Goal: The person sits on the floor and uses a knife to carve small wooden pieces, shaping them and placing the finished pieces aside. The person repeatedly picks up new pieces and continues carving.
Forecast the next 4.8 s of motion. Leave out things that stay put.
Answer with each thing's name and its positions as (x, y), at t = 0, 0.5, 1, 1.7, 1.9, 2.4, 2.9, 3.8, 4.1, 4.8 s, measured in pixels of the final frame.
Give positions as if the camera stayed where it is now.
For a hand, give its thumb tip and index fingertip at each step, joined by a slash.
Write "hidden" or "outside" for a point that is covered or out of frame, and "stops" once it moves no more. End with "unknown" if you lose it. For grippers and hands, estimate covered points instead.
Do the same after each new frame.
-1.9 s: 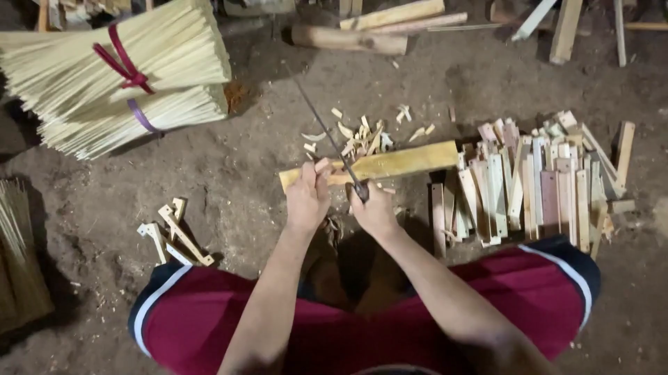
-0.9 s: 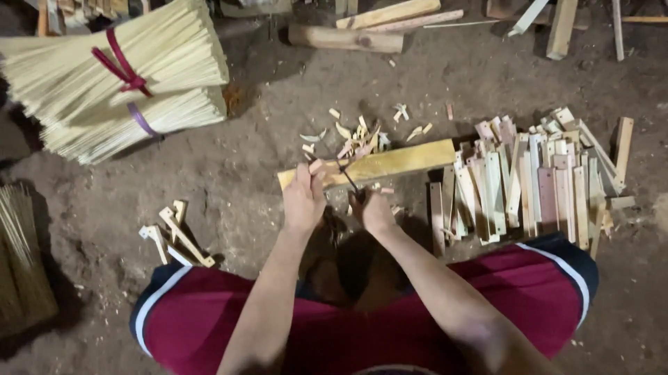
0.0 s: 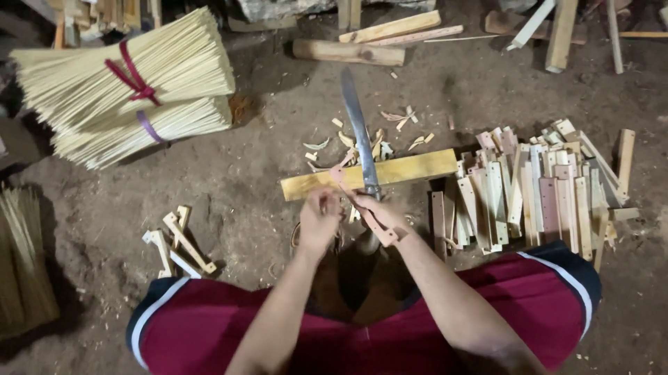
long knife with dark blade: (364, 148) (339, 159) (325, 162) (327, 166) (337, 145) (348, 133) (344, 164) (332, 162) (337, 167) (331, 166)
pink notched wooden slat: (364, 209) (322, 173) (319, 176) (323, 177) (326, 175) stops
left hand: (338, 197)/(337, 192) (323, 173)/(322, 174) (320, 183)/(315, 186) (318, 184)/(317, 185) (323, 179)/(323, 183) (325, 174)/(326, 171) (321, 182)/(324, 176) (319, 185)/(319, 183) stops
right hand: (351, 194)/(356, 199) (342, 194)/(353, 202) (338, 200)/(352, 214) (348, 206)/(356, 213) (344, 193)/(357, 208) (350, 190)/(361, 206) (345, 193)/(357, 206) (342, 205)/(352, 210) (348, 206)/(356, 210) (349, 205)/(356, 207)

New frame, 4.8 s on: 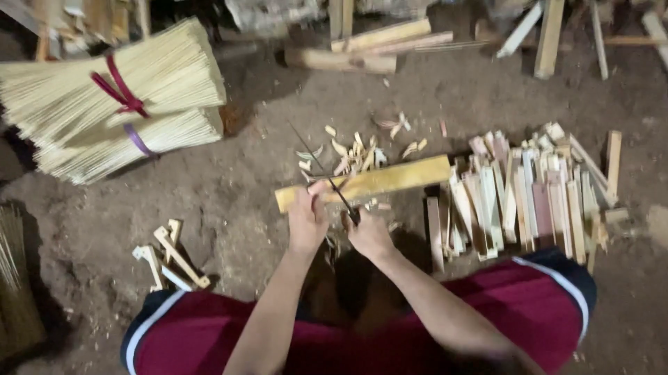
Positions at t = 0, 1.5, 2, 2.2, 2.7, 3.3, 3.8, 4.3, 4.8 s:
long knife with dark blade: (328, 178) (296, 200) (161, 247) (188, 243) (438, 185) (587, 176) (562, 173) (569, 170) (355, 136)
pink notched wooden slat: (325, 190) (216, 253) (142, 291) (154, 275) (180, 270) stops
left hand: (316, 198)/(314, 198) (204, 241)/(197, 241) (130, 295)/(134, 293) (178, 265)/(178, 267) (395, 194)/(385, 177) (461, 223)/(452, 208) (473, 227)/(465, 212) (440, 207)/(433, 195) (352, 190)/(337, 167)
right hand: (346, 218)/(353, 219) (307, 236)/(326, 222) (191, 282)/(199, 249) (202, 266)/(211, 246) (423, 206)/(434, 204) (550, 205)/(552, 213) (536, 208)/(543, 214) (545, 196)/(556, 203) (363, 192)/(373, 191)

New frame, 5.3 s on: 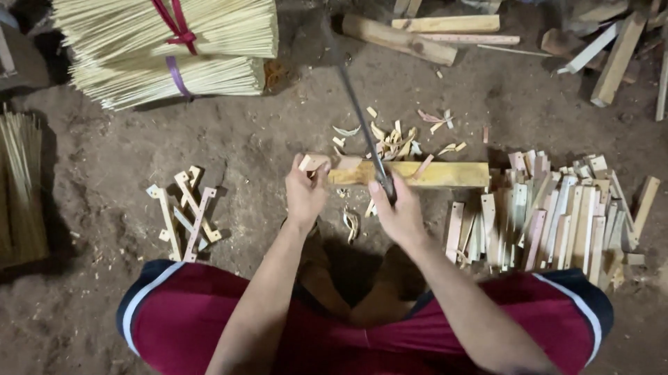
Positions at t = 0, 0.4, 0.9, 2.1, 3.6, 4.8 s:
long knife with dark blade: (365, 133) (345, 162) stops
left hand: (326, 166)/(302, 154) (323, 167)/(315, 167) (325, 169)/(317, 166) (329, 169)/(318, 166) (322, 173)/(313, 159) (321, 171)/(313, 167)
right hand: (367, 186)/(373, 184) (358, 207)/(371, 220) (358, 198)/(370, 207) (356, 191)/(361, 215) (352, 200)/(362, 212) (350, 199)/(362, 211)

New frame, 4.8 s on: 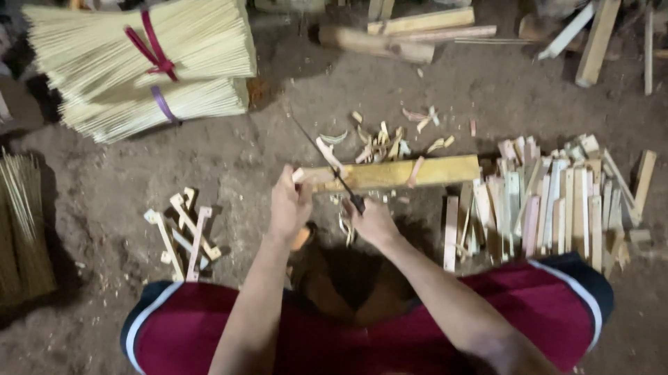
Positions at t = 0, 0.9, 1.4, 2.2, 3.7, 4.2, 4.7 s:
long knife with dark blade: (333, 170) (349, 149) (329, 170) (384, 144) (359, 162) (367, 166) (365, 168)
pale wooden slat with holes: (317, 176) (315, 181) (314, 180) (334, 165) (333, 172) stops
left hand: (307, 181)/(298, 178) (312, 184)/(300, 184) (306, 184)/(297, 185) (335, 165)/(332, 161) (336, 175)/(328, 171) (341, 173)/(329, 167) (343, 175)/(329, 165)
right hand: (339, 205)/(353, 216) (349, 197)/(360, 213) (343, 208)/(360, 215) (384, 189)/(395, 188) (370, 208)/(376, 227) (376, 200)/(376, 219) (373, 204)/(377, 223)

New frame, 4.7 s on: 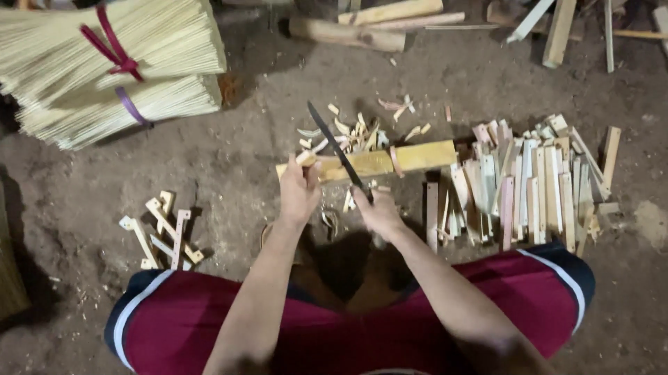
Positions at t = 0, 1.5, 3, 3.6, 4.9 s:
long knife with dark blade: (341, 156) (369, 112) (355, 111) (323, 151) (352, 121)
pale wooden slat with holes: (314, 164) (329, 158) (319, 161) stops
left hand: (319, 165)/(305, 156) (333, 160)/(324, 154) (314, 164)/(311, 166) stops
right hand: (352, 192)/(357, 211) (365, 180)/(364, 197) (359, 178)/(363, 196) (341, 190)/(350, 207) (358, 183)/(360, 183)

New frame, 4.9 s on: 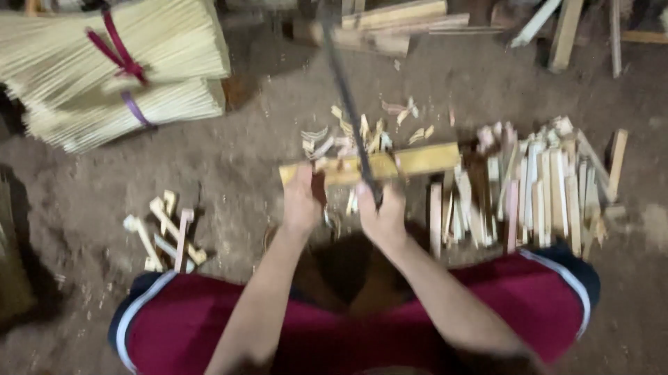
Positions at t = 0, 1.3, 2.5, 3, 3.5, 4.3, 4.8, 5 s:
long knife with dark blade: (355, 127) (333, 158) (335, 164) (363, 146) (361, 171) (340, 181) (327, 163) (333, 154)
pale wooden slat with holes: (323, 168) (323, 166) (323, 165) (355, 197) (322, 168) stops
left hand: (320, 172)/(317, 174) (318, 173)/(317, 174) (319, 170)/(315, 175) (360, 197)/(352, 203) (318, 169)/(312, 164) (317, 180)/(313, 185) stops
right hand: (360, 189)/(362, 188) (352, 199)/(358, 209) (350, 197)/(359, 207) (354, 178)/(357, 197) (348, 193)/(365, 202) (336, 194)/(348, 205) (345, 205)/(354, 219) (342, 197)/(355, 217)

